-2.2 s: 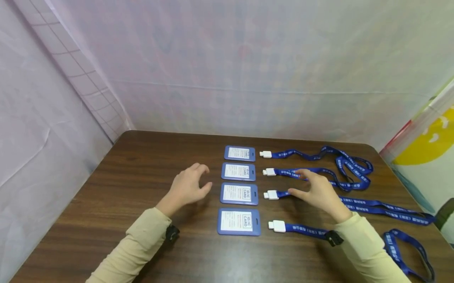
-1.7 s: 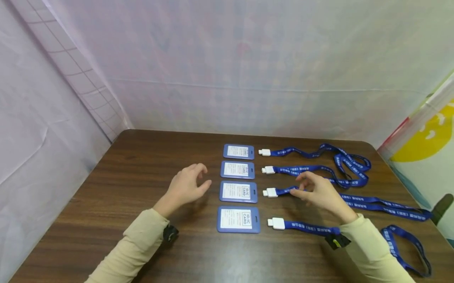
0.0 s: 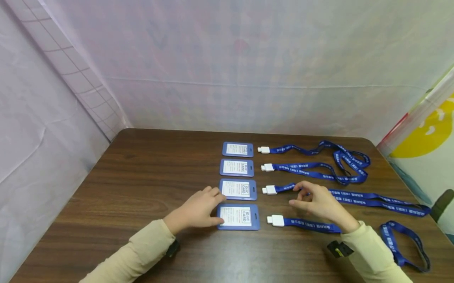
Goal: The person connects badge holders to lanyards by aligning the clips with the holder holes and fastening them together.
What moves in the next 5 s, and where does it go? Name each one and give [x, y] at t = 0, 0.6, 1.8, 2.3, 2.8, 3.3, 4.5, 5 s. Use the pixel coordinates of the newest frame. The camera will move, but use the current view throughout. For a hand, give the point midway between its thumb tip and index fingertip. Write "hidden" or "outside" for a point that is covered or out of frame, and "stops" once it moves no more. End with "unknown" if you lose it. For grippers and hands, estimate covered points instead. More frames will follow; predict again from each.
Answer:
blue lanyard with white clip: [323, 228] [323, 228] [369, 236] [372, 238] [372, 238] [372, 238] [370, 236] [367, 235]
left hand: [223, 210] [224, 210] [224, 209] [224, 209] [224, 213] [222, 218] stops
right hand: [289, 197] [284, 204] [274, 222] [275, 222] [275, 222] [274, 222] [271, 220] [269, 220]

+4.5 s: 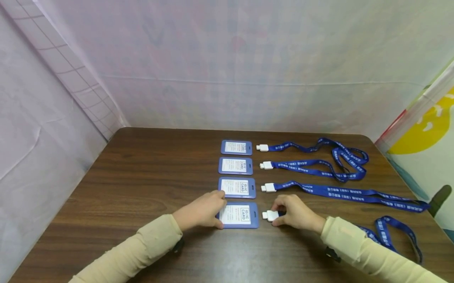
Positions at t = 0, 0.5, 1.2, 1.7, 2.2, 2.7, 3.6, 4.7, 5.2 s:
blue lanyard with white clip: [369, 233] [367, 233] [364, 232] [363, 231] [361, 231] stops

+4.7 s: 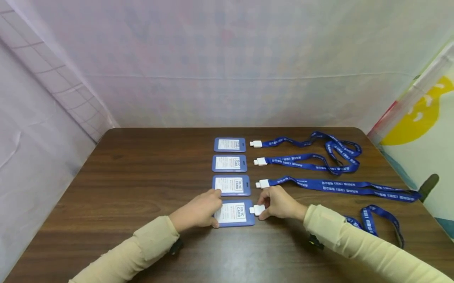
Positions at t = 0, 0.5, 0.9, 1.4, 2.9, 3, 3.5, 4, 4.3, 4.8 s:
blue lanyard with white clip: [353, 222] [353, 222] [355, 222] [357, 224] [365, 215] stops
left hand: [215, 219] [215, 218] [218, 214] [219, 202] [216, 196] [216, 196] [216, 195] [216, 192] [215, 187] [216, 181]
right hand: [257, 213] [258, 214] [258, 212] [257, 208] [262, 188] stops

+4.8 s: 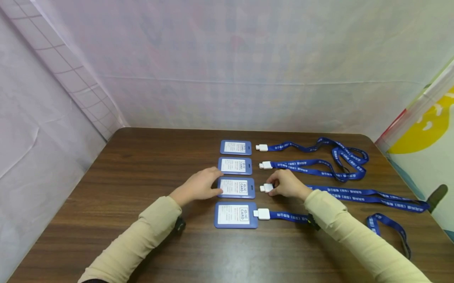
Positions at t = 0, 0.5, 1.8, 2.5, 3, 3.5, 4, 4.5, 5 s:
left hand: [221, 182] [221, 187] [220, 189] stops

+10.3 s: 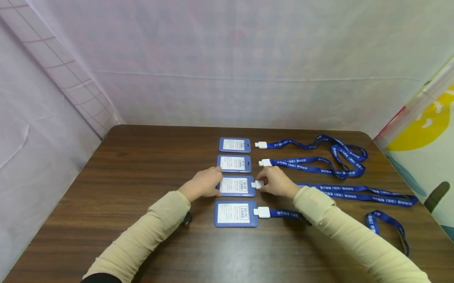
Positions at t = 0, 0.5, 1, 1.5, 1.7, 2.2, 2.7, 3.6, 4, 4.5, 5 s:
left hand: [218, 191] [219, 188] [221, 179] [219, 173] [218, 172] [218, 172] [218, 172] [219, 168] [220, 164] [219, 161] [221, 159]
right hand: [256, 185] [258, 185] [260, 183] [264, 179] [264, 175] [265, 166] stops

